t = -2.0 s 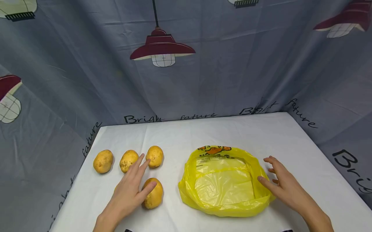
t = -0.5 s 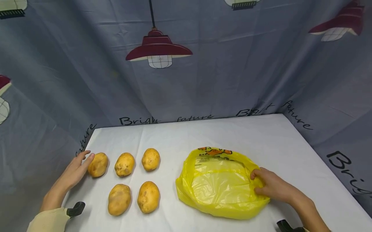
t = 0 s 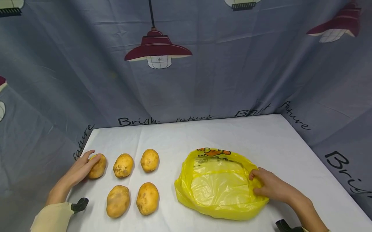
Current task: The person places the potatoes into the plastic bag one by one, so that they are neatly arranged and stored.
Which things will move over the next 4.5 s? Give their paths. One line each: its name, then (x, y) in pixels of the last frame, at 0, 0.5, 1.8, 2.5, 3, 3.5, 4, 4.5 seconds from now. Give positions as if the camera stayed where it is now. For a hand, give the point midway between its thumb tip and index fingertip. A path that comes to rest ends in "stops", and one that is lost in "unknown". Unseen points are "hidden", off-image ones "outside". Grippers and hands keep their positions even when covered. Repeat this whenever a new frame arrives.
yellow potato: (96, 166) (98, 166) (122, 156) (146, 150) (166, 153) (185, 157) (201, 166) (199, 169)
left hand: (101, 153) (109, 158) (134, 150) (158, 146) (179, 150) (197, 157) (212, 166) (211, 167)

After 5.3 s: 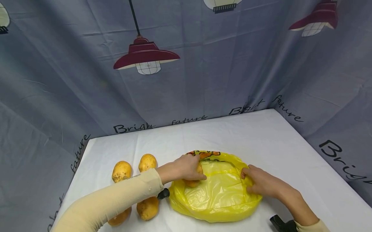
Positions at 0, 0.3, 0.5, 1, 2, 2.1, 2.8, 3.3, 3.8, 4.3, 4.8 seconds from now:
speckled yellow potato: (122, 172) (122, 172) (122, 172) (122, 172) (122, 172) (122, 172) (120, 174) (122, 174) (122, 173) (122, 167) (133, 162)
left hand: (208, 168) (207, 162) (202, 158) (168, 147) (124, 151) (122, 152) (130, 160) (135, 164) (135, 166) (134, 160) (146, 156)

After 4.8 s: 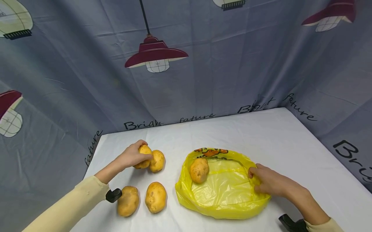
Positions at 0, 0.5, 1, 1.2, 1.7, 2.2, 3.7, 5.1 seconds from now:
speckled yellow potato: (142, 157) (158, 159) (177, 157) (186, 159) (202, 163) (217, 165) (219, 170) (215, 168)
left hand: (154, 152) (169, 154) (189, 153) (198, 155) (215, 160) (230, 163) (231, 165) (175, 142)

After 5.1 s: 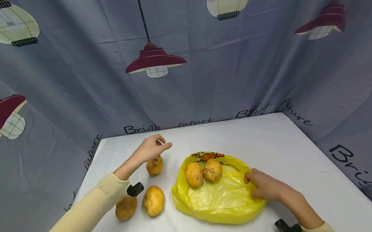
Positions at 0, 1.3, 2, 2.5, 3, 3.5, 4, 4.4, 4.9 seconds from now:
yellow potato: (155, 166) (156, 165) (165, 165) (163, 163) (169, 159) (194, 164) (223, 173) (236, 173) (237, 175)
left hand: (173, 145) (158, 154) (178, 161) (175, 160) (183, 156) (208, 163) (237, 172) (246, 172) (245, 170)
right hand: (254, 190) (256, 191) (256, 191) (256, 192) (256, 192) (256, 192) (255, 191) (253, 185) (253, 181)

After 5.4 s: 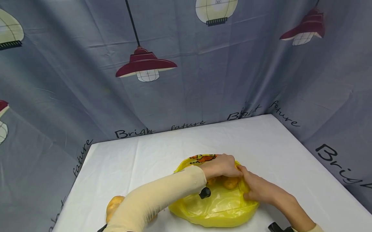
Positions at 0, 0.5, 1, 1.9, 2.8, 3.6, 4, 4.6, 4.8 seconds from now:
left hand: (241, 175) (240, 169) (235, 164) (163, 155) (112, 188) (124, 192) (135, 200) (134, 201) (132, 200)

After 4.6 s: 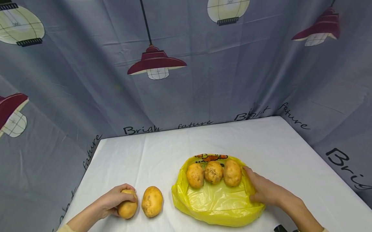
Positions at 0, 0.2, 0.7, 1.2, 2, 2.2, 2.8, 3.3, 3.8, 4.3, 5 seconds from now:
large yellow potato: (127, 204) (125, 202) (134, 191) (160, 189) (197, 190) (201, 191) (200, 204) (203, 208) (203, 201) stops
left hand: (140, 196) (138, 195) (146, 185) (174, 185) (211, 190) (215, 192) (213, 202) (216, 208) (215, 199) (204, 177) (148, 175)

